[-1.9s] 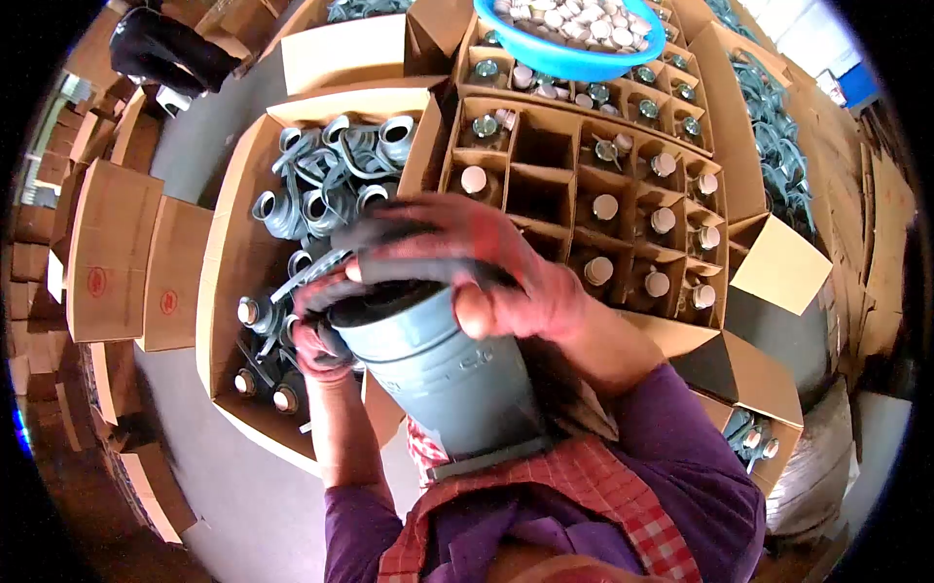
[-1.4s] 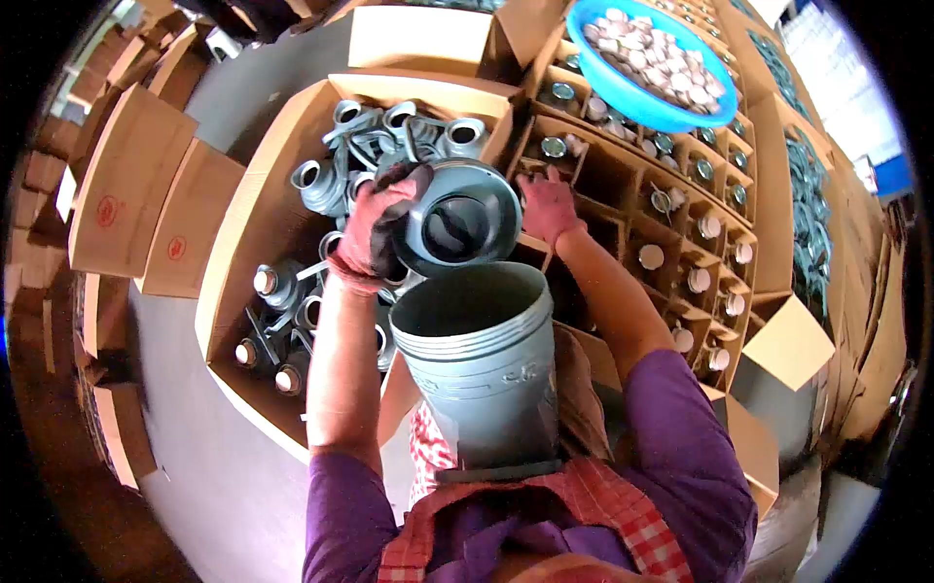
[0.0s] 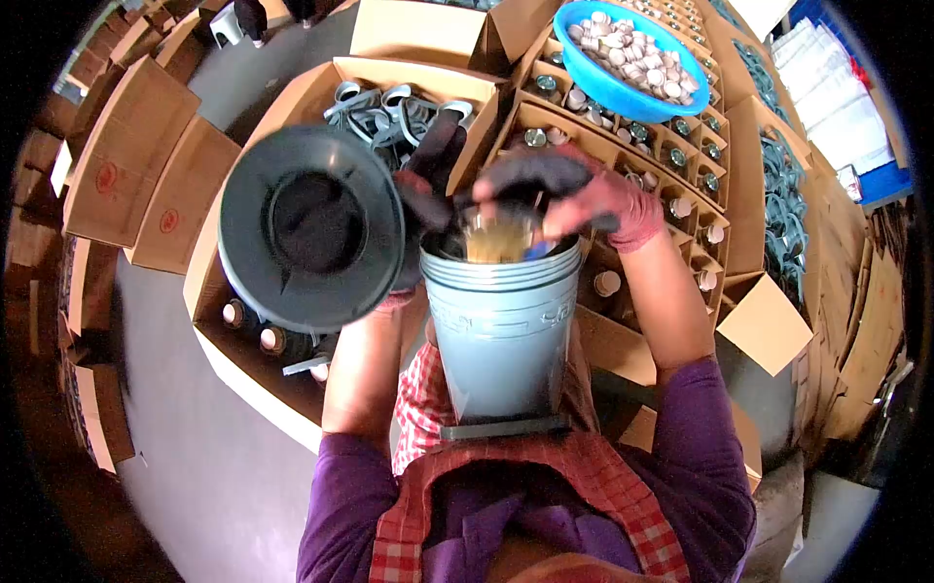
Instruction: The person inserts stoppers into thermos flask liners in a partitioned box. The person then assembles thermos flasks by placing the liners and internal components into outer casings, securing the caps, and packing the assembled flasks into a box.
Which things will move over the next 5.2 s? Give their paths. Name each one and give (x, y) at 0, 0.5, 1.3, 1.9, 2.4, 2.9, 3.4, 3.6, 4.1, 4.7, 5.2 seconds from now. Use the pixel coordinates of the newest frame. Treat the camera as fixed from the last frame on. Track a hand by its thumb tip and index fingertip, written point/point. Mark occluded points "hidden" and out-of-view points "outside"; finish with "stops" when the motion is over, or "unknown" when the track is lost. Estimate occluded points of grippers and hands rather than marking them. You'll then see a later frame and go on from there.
blue-grey thermos casing: (501, 332) (501, 332) (504, 334) (498, 343) (499, 333) (507, 339) (486, 327) (498, 344) (551, 329) (544, 333) (398, 276)
round blue-grey base cap: (311, 226) (461, 212) (520, 232) (503, 249) (504, 234) (522, 238) (471, 242) (463, 269) (580, 256) (562, 258) (285, 187)
silver glass flask liner: (499, 238) (519, 248) hidden hidden hidden hidden hidden hidden hidden hidden hidden
left hand: (358, 191)/(405, 153) (413, 271)/(401, 185) (519, 282)/(506, 219) (510, 305)/(498, 230) (475, 278)/(473, 218) (512, 282)/(486, 222) (408, 270)/(444, 229) (417, 220)/(462, 217) (495, 279)/(508, 275) (465, 350)/(461, 317) (356, 336)/(357, 322)
right hand: (545, 223)/(493, 183) (586, 163)/(541, 140) (612, 185)/(517, 170) (555, 202)/(525, 192) (600, 176)/(496, 171) (602, 194)/(498, 170) (575, 221)/(488, 209) (575, 268)/(500, 253) (559, 249)/(553, 212) (559, 252)/(575, 231) (502, 345)/(500, 317)

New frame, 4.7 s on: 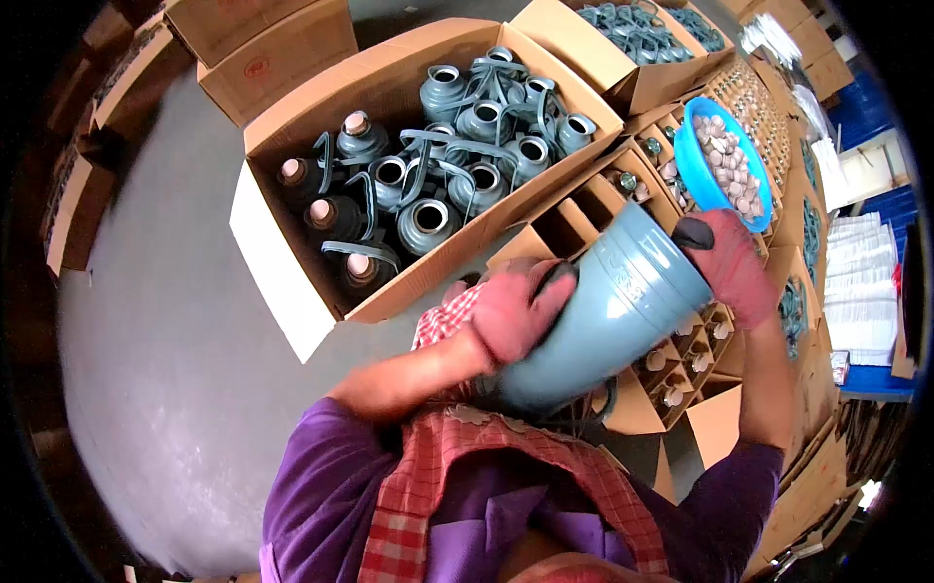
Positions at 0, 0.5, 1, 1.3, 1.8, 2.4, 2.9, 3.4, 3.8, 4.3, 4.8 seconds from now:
blue-grey thermos casing: (601, 318) (493, 218) (412, 75) (442, 72) (412, 109) stops
round blue-grey base cap: (671, 255) (474, 85) hidden hidden hidden hidden hidden hidden hidden hidden hidden
blue-grey thermos casing: (445, 92) (445, 92) (445, 92) (445, 92) (445, 92) (452, 88) (511, 117) (544, 304) (517, 287) (499, 284) (499, 284)
round blue-grey base cap: hidden hidden hidden hidden hidden hidden outside (620, 231) (608, 214) (630, 169) (632, 159)
left hand: (567, 289)/(561, 267) (450, 240)/(449, 231) (413, 92)/(425, 81) (417, 110)/(427, 105) (432, 69)/(414, 73) (469, 62)/(460, 59) (521, 242)/(542, 190) (580, 224)/(583, 202) (543, 81)/(609, 71) (617, 160)/(609, 144) (626, 183)/(640, 151)
right hand: (675, 248)/(685, 243) (585, 304)/(590, 283) (452, 63)/(460, 36) (443, 94)/(453, 78) (424, 139)/(426, 119) (448, 139)/(454, 129) (660, 140)/(638, 123) (629, 218)/(627, 206) (656, 225)/(646, 201) (661, 178)/(667, 181) (643, 193)/(642, 193)

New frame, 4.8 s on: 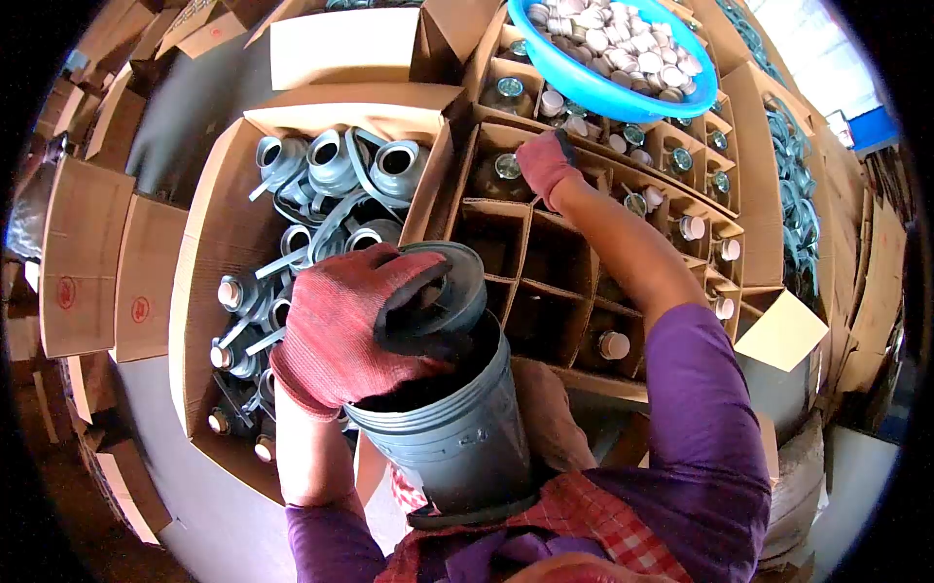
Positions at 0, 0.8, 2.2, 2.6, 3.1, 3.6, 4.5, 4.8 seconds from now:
round blue-grey base cap: (430, 296) (395, 269) (363, 232) (372, 229) (388, 205) (361, 211) (360, 191) (304, 190)
silver glass flask liner: (502, 173) (502, 173) (502, 173) (502, 173) (502, 173) (512, 168) (437, 214) (498, 162)
small pale stopper: hidden hidden hidden (519, 172) (512, 164) (530, 161) (533, 146) (549, 310)
left hand: (447, 356)/(435, 263) (395, 318)/(402, 261) (363, 269)/(351, 226) (369, 271)/(355, 222) (389, 251)/(371, 198) (345, 225)/(320, 200) (370, 210)/(423, 183) (427, 170)/(469, 143)
right hand: (537, 165)/(537, 163) (546, 187)/(554, 180) (554, 189)/(543, 183) (512, 171)/(500, 149) (494, 127)/(500, 126) (516, 124)/(527, 123) (498, 204)/(440, 91) (718, 510)/(717, 419)

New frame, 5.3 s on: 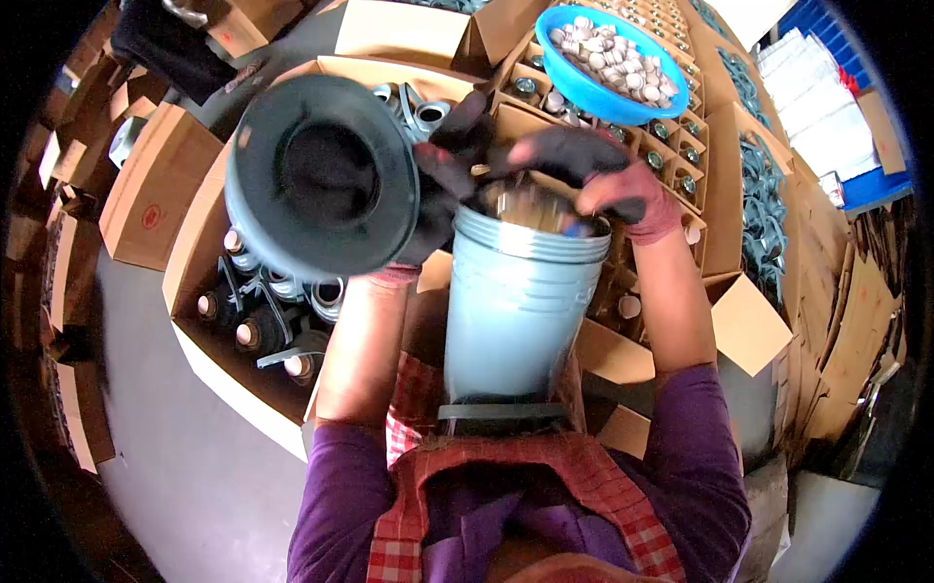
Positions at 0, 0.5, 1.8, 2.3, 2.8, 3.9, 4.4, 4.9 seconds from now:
blue-grey thermos casing: (514, 313) (514, 313) (521, 376) (505, 356) (494, 340) (510, 336) (507, 326) (512, 363)
round blue-grey base cap: (323, 176) (518, 188) (567, 252) (539, 247) (524, 240) (543, 236) (527, 241) (532, 317)
silver glass flask liner: (525, 207) (545, 233) hidden hidden hidden hidden hidden hidden
left hand: (419, 149)/(464, 138) (479, 261)/(459, 156) (534, 344)/(539, 244) (525, 311)/(534, 226) (508, 280)/(514, 219) (529, 252)/(519, 207) (503, 273)/(516, 218) (533, 264)/(560, 255)
right hand: (588, 199)/(529, 152) (643, 158)/(590, 122) (608, 351)/(610, 233) (548, 292)/(572, 218) (553, 214)/(548, 199) (635, 172)/(533, 152) (624, 216)/(547, 199) (600, 351)/(547, 313)

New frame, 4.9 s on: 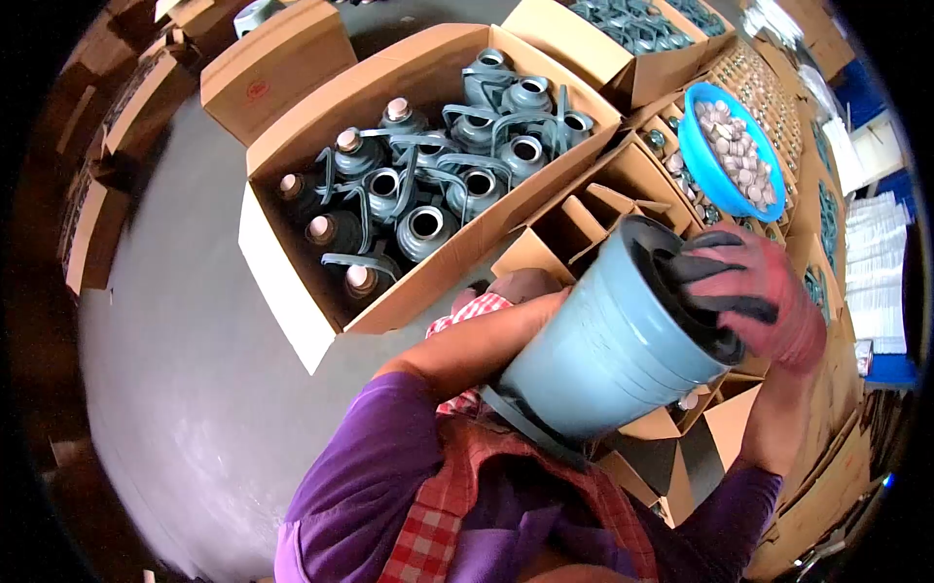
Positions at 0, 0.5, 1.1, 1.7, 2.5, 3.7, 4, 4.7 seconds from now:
blue-grey thermos casing: (606, 343) (593, 371) (464, 134) (462, 67) hidden (460, 94) stops
round blue-grey base cap: (679, 291) (679, 320) (413, 36) hidden hidden hidden hidden hidden
blue-grey thermos casing: (489, 76) (489, 76) hidden hidden (491, 55) (588, 334) (587, 349) (608, 304)
round blue-grey base cap: hidden hidden hidden hidden hidden (640, 252) (620, 247) (644, 183)
left hand: (648, 273)/(663, 278) (576, 308)/(586, 303) (439, 163)/(455, 158) (430, 94)/(450, 96) (494, 39)/(483, 35) (591, 153)/(639, 158) (572, 131)/(587, 124) (642, 163)/(644, 148)
right hand: (714, 334)/(691, 291) (713, 330)/(705, 271) (561, 278)/(577, 247) (445, 85)/(451, 59) (507, 160)/(510, 137) (688, 280)/(667, 237) (704, 289)/(707, 212) (665, 246)/(678, 240)

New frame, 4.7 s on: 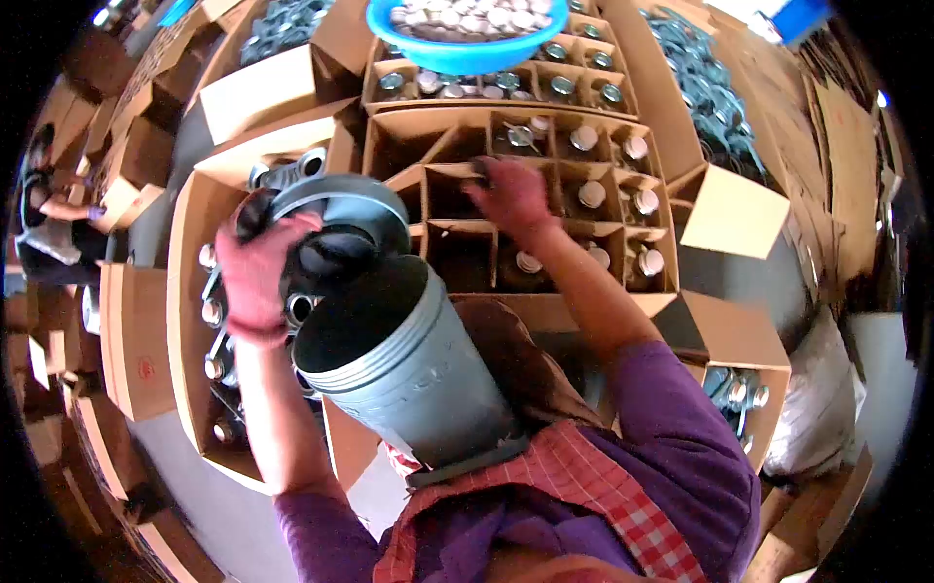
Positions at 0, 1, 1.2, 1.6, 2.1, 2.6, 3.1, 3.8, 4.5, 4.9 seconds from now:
blue-grey thermos casing: (416, 382) (416, 382) (416, 382) (416, 382) (416, 382) (439, 402) (444, 409) (422, 386) (424, 387) (429, 394)
round blue-grey base cap: (339, 233) (250, 217) (188, 266) (226, 362) (260, 295) (380, 353) (368, 345) (359, 332) (357, 331) (367, 351)
silver glass flask liner: hidden (311, 169) (299, 157) (340, 335) (366, 350) hidden hidden hidden hidden hidden
left hand: (311, 227)/(302, 203) (310, 193)/(316, 169) (224, 193)/(233, 162) (259, 323)/(262, 281) (244, 370)/(211, 321) (330, 429)/(318, 370) (412, 443)/(341, 344) (288, 368)/(315, 311) (324, 385)/(325, 332) (295, 413)/(325, 343)
right hand: (468, 193)/(479, 168) (380, 287)/(247, 260) (302, 81)/(261, 31) (400, 319)/(322, 288) (366, 258)/(339, 233) (475, 294)/(439, 263) (436, 379)/(399, 293) (492, 263)/(398, 250) (506, 260)/(373, 244) (440, 264)/(384, 278)

